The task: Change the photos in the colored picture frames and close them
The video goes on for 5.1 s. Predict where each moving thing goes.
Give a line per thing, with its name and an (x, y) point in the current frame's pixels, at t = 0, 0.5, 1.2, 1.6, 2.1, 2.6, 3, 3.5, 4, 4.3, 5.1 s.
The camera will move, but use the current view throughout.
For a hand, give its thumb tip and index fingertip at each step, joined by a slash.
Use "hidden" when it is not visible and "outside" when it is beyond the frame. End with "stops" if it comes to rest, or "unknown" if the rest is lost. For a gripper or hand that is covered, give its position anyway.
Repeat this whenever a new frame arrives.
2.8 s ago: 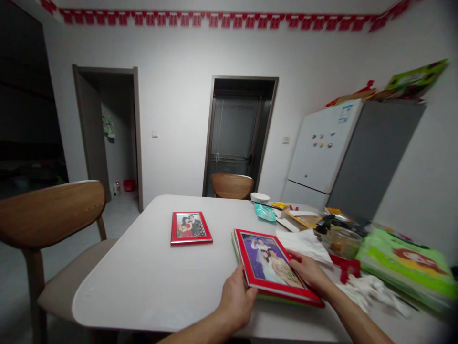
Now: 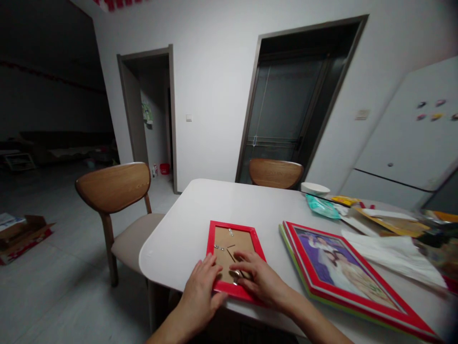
brown backing board with stand: (234, 252) (232, 247) (231, 258) (231, 258) (231, 258) (233, 250) (232, 246) (222, 231) (182, 246) (184, 247) (171, 247)
photo of couple in red dress and dark suit: hidden hidden hidden hidden hidden hidden hidden hidden (238, 254) (238, 254) (211, 236)
left hand: (221, 294)/(224, 269) (226, 296)/(224, 278) (228, 300)/(225, 278) (227, 300)/(224, 279) (225, 296)/(223, 275) (225, 293)/(224, 273) (225, 278)/(219, 252) (207, 242)/(205, 236) (164, 247)/(163, 242) (168, 249)/(170, 236) (201, 241)/(200, 222)
right hand: (240, 279)/(229, 269) (227, 258)/(222, 254) (231, 234)/(231, 236) (235, 239)/(232, 229) (252, 249)/(247, 250) (241, 256)/(242, 251) (244, 257)/(240, 248) (235, 242)/(231, 230) (260, 259)/(257, 247) (266, 256)/(264, 237) (264, 253)/(263, 234)

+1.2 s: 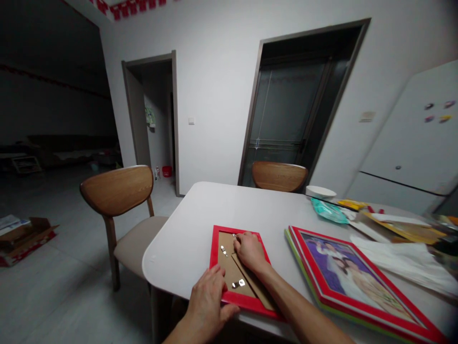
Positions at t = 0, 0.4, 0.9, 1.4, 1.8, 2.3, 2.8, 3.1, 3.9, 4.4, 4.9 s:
smaller red picture frame: (240, 266) (240, 264) (242, 263) (241, 260) (243, 261) (245, 272) (243, 261) (247, 262) (247, 264) (251, 267) (251, 268)
brown backing board with stand: (235, 267) (235, 267) (235, 267) (239, 257) (238, 253) (228, 237) (187, 252) (188, 253) (178, 255) stops
photo of couple in red dress and dark suit: hidden hidden hidden hidden hidden hidden (244, 260) (244, 260) (215, 241) (216, 254) (218, 253)
left hand: (234, 309)/(230, 285) (233, 308)/(229, 286) (231, 304)/(228, 281) (231, 301)/(229, 280) (231, 285)/(224, 257) (211, 247)/(209, 241) (168, 252)/(167, 247) (172, 254)/(173, 240) (206, 247)/(204, 227) (195, 267)/(195, 251) (206, 284)/(212, 258)
right hand: (236, 239)/(235, 240) (240, 244)/(236, 234) (258, 255)/(252, 255) (247, 262)/(247, 256) (250, 264)/(245, 254) (240, 248)/(236, 235) (265, 265)/(262, 253) (272, 263)/(270, 242) (270, 260)/(269, 239) (272, 265)/(270, 252) (256, 260)/(253, 246)

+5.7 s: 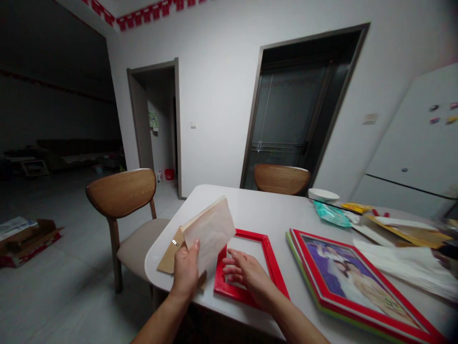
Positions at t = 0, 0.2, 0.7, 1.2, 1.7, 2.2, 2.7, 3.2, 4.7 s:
brown backing board with stand: (174, 253) (174, 253) (174, 253) (174, 253) (174, 253) (185, 252) (183, 259) (235, 260) (239, 263)
photo of couple in red dress and dark suit: (210, 234) (234, 245) (253, 260) (251, 262) (247, 264) (244, 262) (244, 262) hidden hidden
left hand: (199, 240)/(202, 232) (221, 250)/(224, 243) (234, 292)/(235, 270) (240, 301)/(240, 279) (234, 304)/(238, 291) (183, 291)/(180, 267) (177, 291)/(179, 277) (243, 295)/(242, 280) (230, 301)/(229, 275)
right hand: (231, 250)/(226, 253) (253, 246)/(245, 240) (269, 250)/(261, 245) (268, 254)/(259, 249) (258, 258)/(267, 258) (197, 275)/(203, 257) (199, 280)/(194, 256) (266, 277)/(256, 264) (254, 260)/(253, 268)

